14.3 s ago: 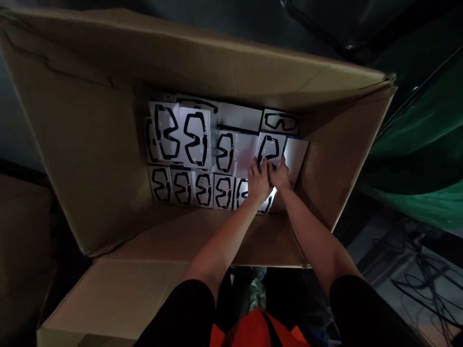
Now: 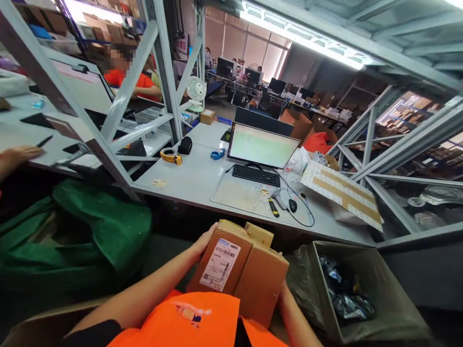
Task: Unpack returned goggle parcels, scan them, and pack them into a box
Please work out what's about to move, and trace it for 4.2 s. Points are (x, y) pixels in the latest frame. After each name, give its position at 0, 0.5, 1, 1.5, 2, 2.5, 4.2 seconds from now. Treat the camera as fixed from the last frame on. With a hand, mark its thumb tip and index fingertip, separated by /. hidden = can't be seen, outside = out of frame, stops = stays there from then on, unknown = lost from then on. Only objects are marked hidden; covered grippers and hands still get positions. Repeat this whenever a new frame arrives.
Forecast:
large labeled cardboard parcel: (219, 262) (194, 200) (190, 182) stops
narrow labeled cardboard parcel: (259, 234) (232, 173) hidden hidden hidden (231, 173) (231, 173)
taped brown cardboard parcel: (260, 283) (229, 201) (220, 181) (221, 180) (231, 181) (249, 196) (239, 194)
left hand: (219, 221)/(223, 237) (203, 176)/(201, 180) (193, 157)/(192, 161) (235, 177)/(220, 170) (245, 180)/(236, 166) (251, 186)/(244, 187) (249, 194)/(239, 182)

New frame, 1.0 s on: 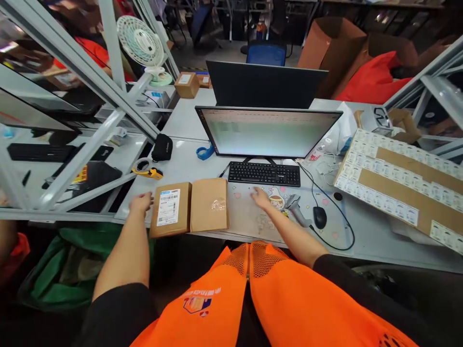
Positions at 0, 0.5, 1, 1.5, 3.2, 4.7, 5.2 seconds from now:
taped brown cardboard parcel: (209, 204) (210, 201) (223, 203) (254, 212) (242, 209) (265, 221) (264, 223)
left hand: (155, 186)/(159, 191) (221, 209)/(199, 199) (238, 213)/(221, 189) (250, 214)/(244, 206) (251, 219)/(236, 201) (258, 235)/(273, 211) (260, 237)/(262, 207)
right hand: (254, 189)/(257, 185) (277, 190)/(279, 182) (293, 215)/(303, 205) (294, 210)/(301, 204) unknown

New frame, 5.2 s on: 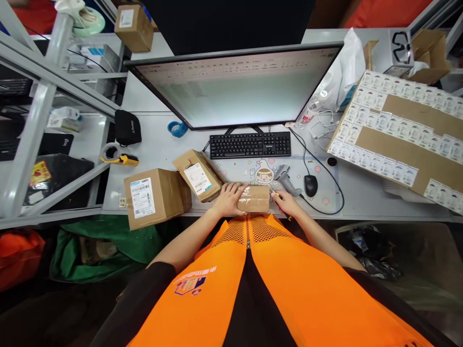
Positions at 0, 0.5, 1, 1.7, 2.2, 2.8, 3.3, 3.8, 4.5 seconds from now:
taped brown cardboard parcel: (252, 199) (255, 197) (250, 193) (249, 198) (251, 195) (245, 194) (243, 197) stops
yellow and black utility knife: (281, 202) (281, 210) (279, 206) (259, 179) (284, 204) (269, 196) (308, 195) (280, 197) (277, 195)
left hand: (247, 215)/(247, 185) (251, 210)/(246, 183) (226, 200)/(227, 187) (240, 213)/(250, 189) (241, 208)/(241, 183) (234, 210)/(228, 180) (232, 211)/(230, 183) (238, 196)/(239, 188) (233, 181)/(238, 177)
right hand: (271, 193)/(272, 200) (273, 206)/(270, 206) (274, 187)/(270, 197) (240, 169)/(244, 175) (269, 192)/(264, 187) (240, 198)/(242, 195) (278, 196)/(277, 193) (269, 188)/(271, 181) (259, 220)/(261, 219)

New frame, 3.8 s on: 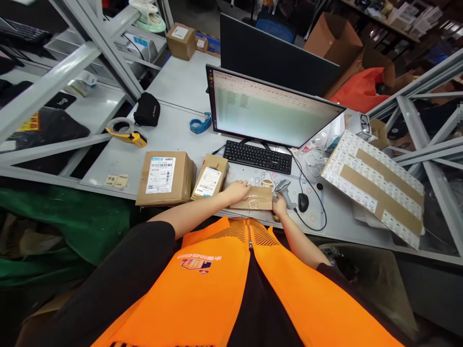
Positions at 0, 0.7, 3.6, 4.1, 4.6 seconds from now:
left hand: (247, 196)/(248, 189) (247, 181)/(249, 179) unknown
right hand: (272, 196)/(273, 191) (263, 221)/(263, 222) unknown

